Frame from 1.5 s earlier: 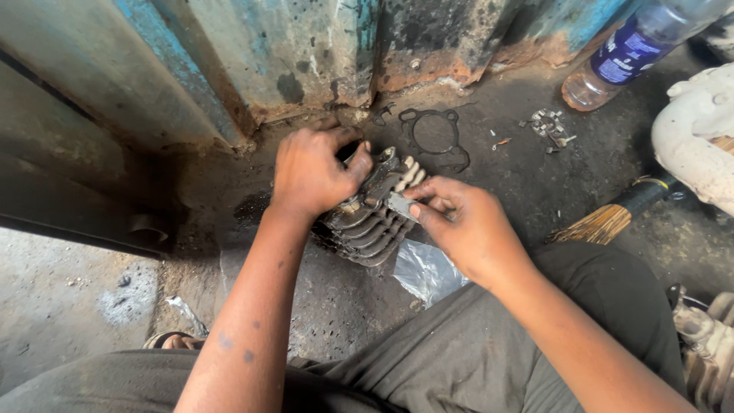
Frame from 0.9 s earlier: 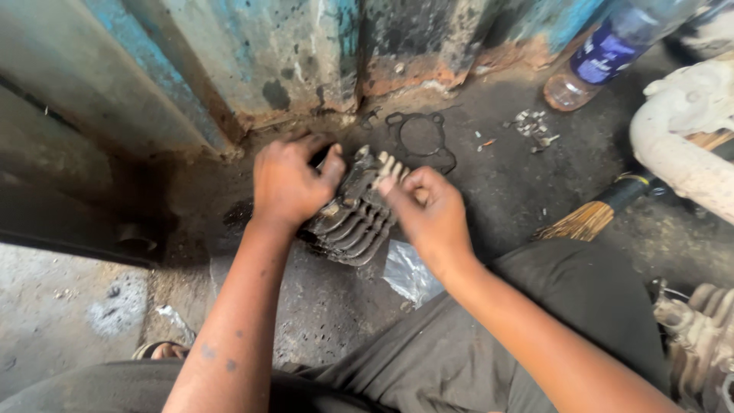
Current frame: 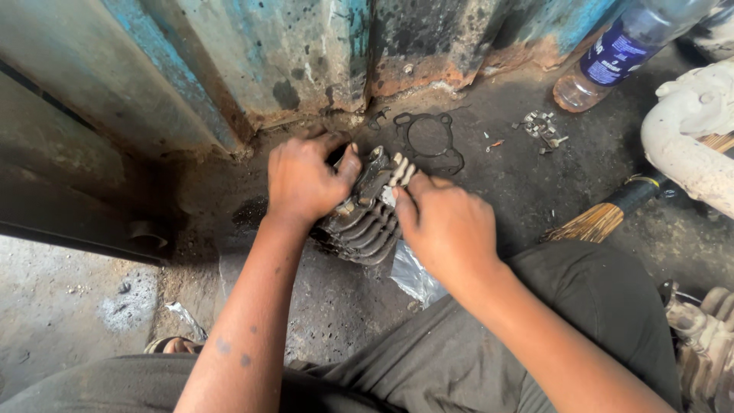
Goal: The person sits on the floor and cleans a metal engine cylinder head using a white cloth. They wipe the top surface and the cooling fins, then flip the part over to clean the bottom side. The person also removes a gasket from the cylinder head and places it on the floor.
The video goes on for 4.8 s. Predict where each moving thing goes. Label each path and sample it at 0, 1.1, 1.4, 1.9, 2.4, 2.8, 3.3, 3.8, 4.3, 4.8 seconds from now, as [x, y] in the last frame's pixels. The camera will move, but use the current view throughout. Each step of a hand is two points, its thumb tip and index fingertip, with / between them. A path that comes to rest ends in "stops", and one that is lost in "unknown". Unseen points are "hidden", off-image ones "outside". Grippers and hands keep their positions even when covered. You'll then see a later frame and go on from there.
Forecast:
finned metal engine cylinder: [359, 209] [347, 200] [350, 201] [355, 207] [357, 200] [386, 214] [374, 220] [376, 220] [379, 212] [372, 213]
flat metal scraper blade: [390, 197] [394, 198] [408, 191] [391, 212] [378, 197] [454, 103] [446, 175] [408, 217] [406, 209] [505, 219]
left hand: [355, 154]/[346, 136] [326, 152]/[322, 144] [332, 152]/[323, 139] [344, 152]/[336, 141] [336, 155]/[326, 138] [367, 171]/[357, 160] [363, 171]/[353, 154] [368, 167]/[357, 148] [362, 164]/[349, 148] [339, 171]/[335, 159]
right hand: [397, 192]/[413, 192] [372, 211]/[390, 184] [393, 198]/[401, 174] [382, 222]/[390, 204] [381, 214]/[387, 191] [465, 119]/[457, 138] [454, 183]/[448, 192] [416, 211]/[418, 211] [413, 201]/[411, 227] [519, 132]/[522, 167]

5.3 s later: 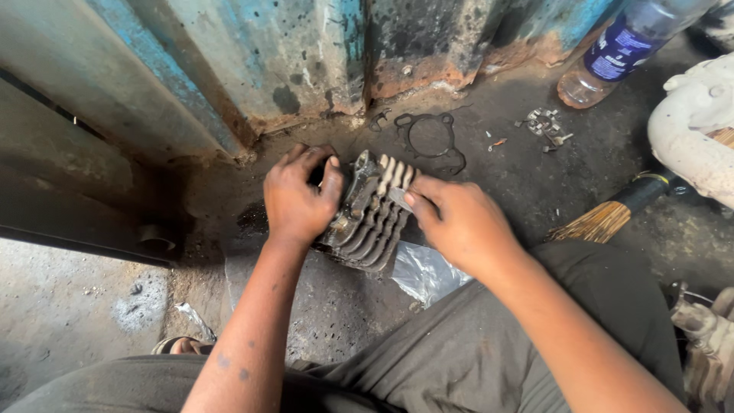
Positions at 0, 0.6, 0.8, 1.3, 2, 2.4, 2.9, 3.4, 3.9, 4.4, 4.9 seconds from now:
finned metal engine cylinder: [362, 211] [349, 197] [332, 189] [324, 185] [341, 190] [341, 189] [343, 191] [347, 191] [353, 193] [346, 190] [348, 196]
flat metal scraper blade: [401, 200] [443, 200] [440, 197] [438, 197] [404, 200] [392, 211] [382, 199] [378, 199] [377, 200] [376, 201] hidden
left hand: [335, 164]/[331, 152] [319, 152]/[313, 139] [303, 145]/[300, 140] [295, 139]/[298, 139] [320, 139]/[315, 132] [319, 138]/[312, 132] [325, 139]/[321, 132] [329, 138]/[321, 131] [337, 141]/[331, 133] [323, 140]/[318, 130] [331, 142]/[326, 133]
right hand: [413, 199]/[414, 196] [427, 200]/[431, 194] [425, 199]/[429, 191] [425, 204]/[431, 194] [396, 214]/[402, 187] [388, 228]/[391, 204] [418, 220]/[397, 200] [401, 227]/[387, 200] [411, 233]/[400, 220] [402, 217]/[396, 208] [379, 239]/[379, 232]

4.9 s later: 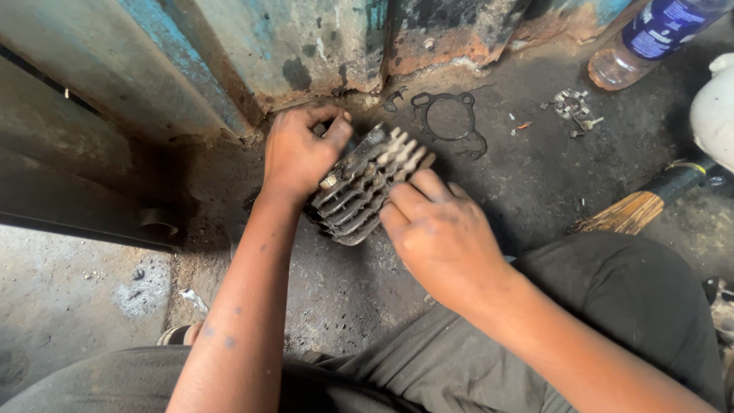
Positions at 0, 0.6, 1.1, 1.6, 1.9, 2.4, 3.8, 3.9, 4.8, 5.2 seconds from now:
finned metal engine cylinder: [362, 184] [367, 181] [374, 178] [383, 182] [381, 180] [373, 177] [338, 163] [343, 167] [353, 168] [373, 171]
flat metal scraper blade: hidden hidden [409, 204] [404, 208] [402, 210] [434, 181] [424, 121] [423, 116] hidden hidden
left hand: [346, 124]/[339, 114] [351, 125]/[343, 115] [359, 118]/[347, 108] [369, 119]/[359, 110] [368, 119]/[359, 111] [354, 113]/[345, 107] [298, 116]/[294, 120] [302, 119]/[295, 124] [323, 112]/[312, 111] [351, 117]/[342, 111]
right hand: [401, 232]/[401, 224] [393, 239]/[395, 232] [444, 239]/[427, 219] [422, 237]/[405, 219] [428, 223]/[421, 205] [454, 185]/[462, 187] [414, 174]/[414, 174] [421, 135]/[423, 145] [439, 141]/[441, 147] [460, 168]/[464, 167]

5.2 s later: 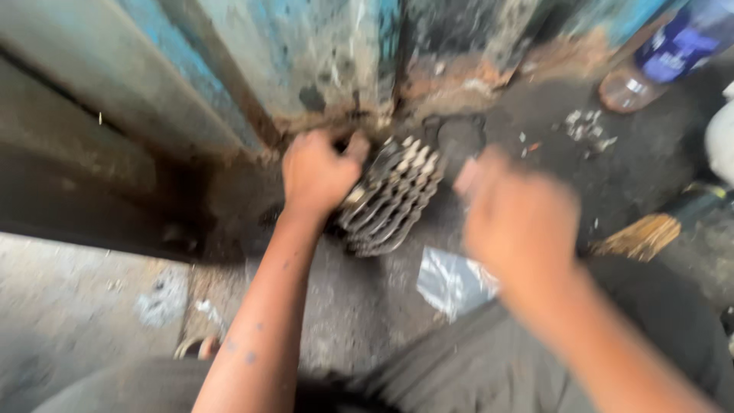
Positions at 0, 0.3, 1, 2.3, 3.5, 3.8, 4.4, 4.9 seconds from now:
finned metal engine cylinder: [382, 192] [398, 194] [406, 199] [412, 227] [411, 213] [402, 217] [408, 215] [412, 212]
flat metal scraper blade: hidden hidden hidden [449, 208] [439, 233] [437, 235] [444, 224] [451, 217]
left hand: [361, 141]/[351, 134] [377, 139]/[367, 132] [394, 149]/[376, 150] [427, 195]/[408, 177] [432, 184]/[414, 173] [431, 198]/[415, 182] [436, 193]/[417, 182] [436, 185]/[413, 176]
right hand: [465, 192]/[470, 191] [445, 274]/[436, 258] [435, 258]/[434, 261] [456, 216]/[468, 220] [454, 238]/[466, 239] [460, 237]/[460, 235] [451, 226]/[463, 229] [459, 222]/[460, 232]

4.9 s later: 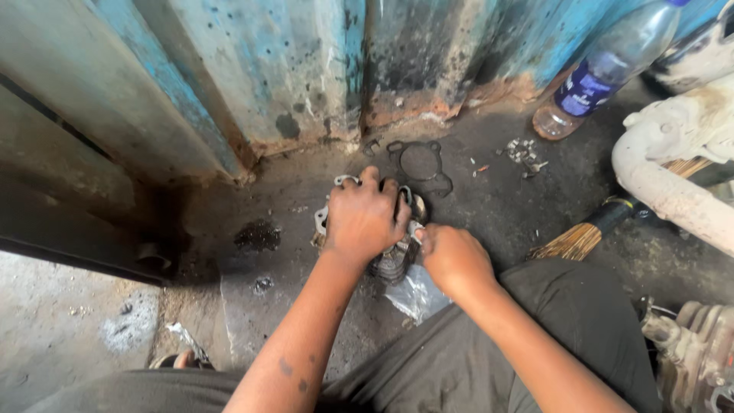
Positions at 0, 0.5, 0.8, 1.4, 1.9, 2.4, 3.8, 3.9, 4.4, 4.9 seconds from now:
finned metal engine cylinder: [382, 227] [382, 223] [376, 219] [373, 225] [367, 230] [366, 232] [402, 249] stops
flat metal scraper blade: [416, 232] [423, 216] [416, 226] [418, 232] [426, 232] [437, 188] [437, 244] [464, 248] [544, 180] [472, 208]
dirty white and gray cloth: hidden hidden hidden hidden hidden hidden [399, 331] [396, 377] hidden hidden
left hand: [402, 204]/[382, 196] [400, 198]/[381, 188] [400, 204]/[382, 191] [399, 208]/[381, 193] [379, 210]/[373, 188] [417, 198]/[411, 162] [323, 315]/[394, 301] [339, 336]/[385, 314] [373, 378]/[388, 350] [416, 328]/[400, 300]
right hand: [423, 236]/[425, 245] [431, 217]/[433, 225] [421, 221]/[424, 229] [428, 224]/[430, 235] [431, 228]/[433, 249] [442, 183]/[432, 205] [453, 256]/[425, 249] [477, 247]/[451, 250] [551, 166]/[547, 166] [475, 201]/[469, 194]

